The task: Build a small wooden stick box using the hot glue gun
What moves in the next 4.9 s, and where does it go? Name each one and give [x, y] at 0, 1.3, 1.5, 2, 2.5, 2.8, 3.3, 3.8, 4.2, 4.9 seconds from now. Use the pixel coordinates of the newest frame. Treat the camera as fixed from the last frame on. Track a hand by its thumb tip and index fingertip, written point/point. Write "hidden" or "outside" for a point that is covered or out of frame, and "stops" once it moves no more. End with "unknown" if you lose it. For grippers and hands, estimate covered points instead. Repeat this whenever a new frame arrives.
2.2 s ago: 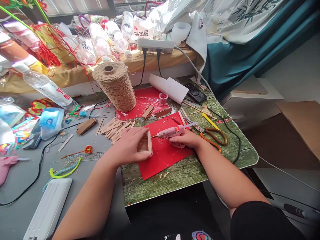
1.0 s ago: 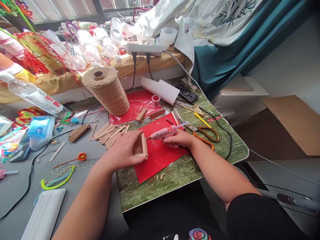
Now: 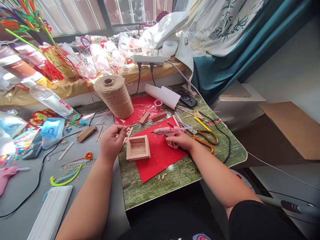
small wooden stick box: [138, 147] [132, 133] [132, 137] [135, 136] [127, 134] [126, 137] [133, 135] [133, 138] [145, 151] [144, 151]
left hand: [125, 129]/[127, 130] [120, 133]/[121, 130] [119, 132]/[122, 126] [122, 130]/[129, 124] [110, 128]/[121, 125] [108, 129]/[122, 126] [120, 127]/[129, 124] [122, 131]/[127, 125] [140, 159]/[134, 140] [137, 150]/[140, 142]
right hand: [165, 140]/[164, 138] [135, 140]/[147, 125] [135, 135]/[142, 124] [143, 132]/[142, 123] [163, 182]/[160, 168] [168, 182]/[165, 171] [171, 182]/[165, 171] [169, 181]/[162, 171] [162, 142]/[149, 132] [154, 141]/[146, 138]

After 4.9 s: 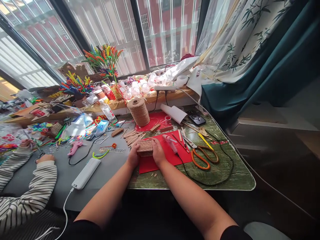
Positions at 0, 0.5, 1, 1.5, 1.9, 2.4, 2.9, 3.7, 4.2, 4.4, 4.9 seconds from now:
small wooden stick box: [146, 148] [146, 148] [145, 147] [145, 146] [143, 145] [142, 148] [142, 143] [143, 141] [142, 145] stops
left hand: [140, 144]/[144, 141] [140, 144]/[144, 141] [140, 139]/[144, 140] [139, 138]/[144, 141] [138, 139]/[142, 141] [135, 147]/[139, 140] [135, 145]/[141, 132] [134, 138]/[142, 135] [137, 141]/[142, 136] [134, 139]/[142, 136] [135, 137]/[142, 138]
right hand: [152, 141]/[149, 139] [152, 141]/[148, 140] [151, 138]/[147, 141] [151, 138]/[146, 141] [151, 138]/[144, 140] [147, 145]/[145, 140] [143, 147]/[144, 137] [140, 148]/[148, 132] [146, 141]/[147, 138] [149, 140]/[148, 139] [148, 139]/[147, 139]

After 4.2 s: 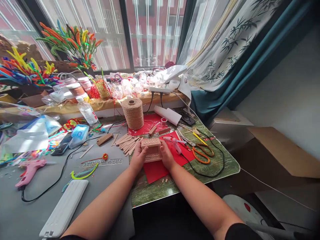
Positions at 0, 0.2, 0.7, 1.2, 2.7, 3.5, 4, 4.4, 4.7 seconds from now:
small wooden stick box: [151, 149] [151, 149] [150, 150] [149, 138] [154, 144] [149, 148] [153, 153] [152, 155] [152, 158]
left hand: [146, 146]/[145, 139] [143, 143]/[146, 140] [143, 141]/[147, 141] [142, 138]/[144, 135] [153, 151]/[148, 137] [147, 160]/[144, 137] [149, 165]/[149, 142] [135, 145]/[136, 136] [130, 142]/[131, 140]
right hand: [159, 144]/[154, 140] [160, 142]/[154, 141] [157, 142]/[152, 142] [157, 141]/[155, 135] [155, 148]/[154, 135] [151, 157]/[155, 135] [158, 144]/[157, 139] [157, 143]/[157, 143] [161, 140]/[159, 144]

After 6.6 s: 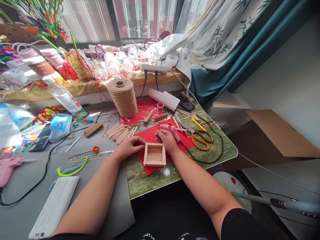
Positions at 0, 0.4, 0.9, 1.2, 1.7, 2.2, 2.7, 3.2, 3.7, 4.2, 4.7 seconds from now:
small wooden stick box: [154, 155] [151, 152] [142, 147] [141, 141] [145, 140] [136, 136] [148, 134] [144, 135] [136, 140] [138, 149] [138, 149]
flat wooden craft stick: hidden hidden [130, 133] [123, 129] [128, 131] [127, 133] [126, 134] [123, 135] [119, 135] [122, 133] [130, 136]
left hand: [144, 147]/[145, 145] [143, 142]/[143, 141] [135, 134]/[135, 133] [126, 129]/[125, 129] [136, 133]/[135, 136] unknown
right hand: [157, 130]/[156, 136] [157, 129]/[155, 134] [144, 142]/[145, 136] [143, 137]/[144, 135] [145, 136]/[145, 130] [145, 136]/[151, 124] [152, 133]/[156, 122] [146, 136]/[151, 124] [146, 136]/[149, 124] [151, 134]/[149, 137] [169, 149]/[168, 144]

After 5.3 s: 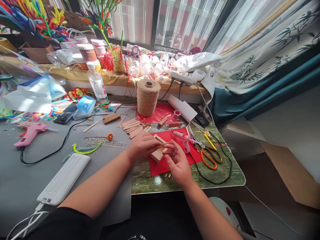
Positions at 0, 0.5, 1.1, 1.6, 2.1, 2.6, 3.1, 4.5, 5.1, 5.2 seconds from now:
small wooden stick box: [158, 151] [156, 149] [152, 151] [151, 153] [150, 152] [153, 153] [154, 153] [158, 132] [159, 142] [159, 143]
flat wooden craft stick: [161, 139] [154, 134] [153, 140] [152, 141] [151, 140] [154, 140] [155, 140] hidden [154, 133] [156, 134]
left hand: [159, 148]/[161, 146] [156, 139]/[156, 133] [156, 142]/[158, 135] [154, 143]/[155, 141] [153, 143]/[152, 143] [154, 142]/[153, 144] [156, 142]/[156, 143] [157, 140]/[159, 140] [150, 136]/[151, 130] [150, 137]/[153, 132]
right hand: [167, 156]/[170, 142] [160, 139]/[156, 138] [159, 141]/[157, 141] [156, 141]/[153, 142] [166, 138]/[163, 137] [159, 143]/[156, 140] [159, 142]/[158, 138] [160, 145]/[161, 129] [170, 137]/[163, 130] [167, 137]/[164, 130]

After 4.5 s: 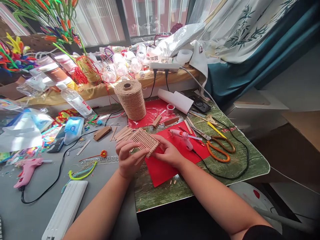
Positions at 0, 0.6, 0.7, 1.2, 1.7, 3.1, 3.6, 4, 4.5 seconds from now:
small wooden stick box: [144, 142] [151, 151] [152, 151] [153, 153] [152, 153] [156, 157] stops
flat wooden craft stick: hidden [146, 140] [148, 141] [150, 142] [148, 143] hidden [156, 145] stops
left hand: [146, 151]/[148, 151] [142, 144]/[142, 137] [143, 146]/[145, 138] [149, 146]/[148, 140] [141, 137]/[143, 137] [154, 149]/[154, 148] [149, 148]/[150, 145] [149, 148]/[149, 146] [148, 149]/[146, 147]
right hand: [151, 156]/[150, 136] [160, 144]/[153, 136] [157, 143]/[155, 135] [158, 144]/[156, 137] [156, 144]/[154, 142] [157, 145]/[156, 140] [155, 146]/[154, 141] [155, 147]/[154, 144] [154, 147]/[154, 144]

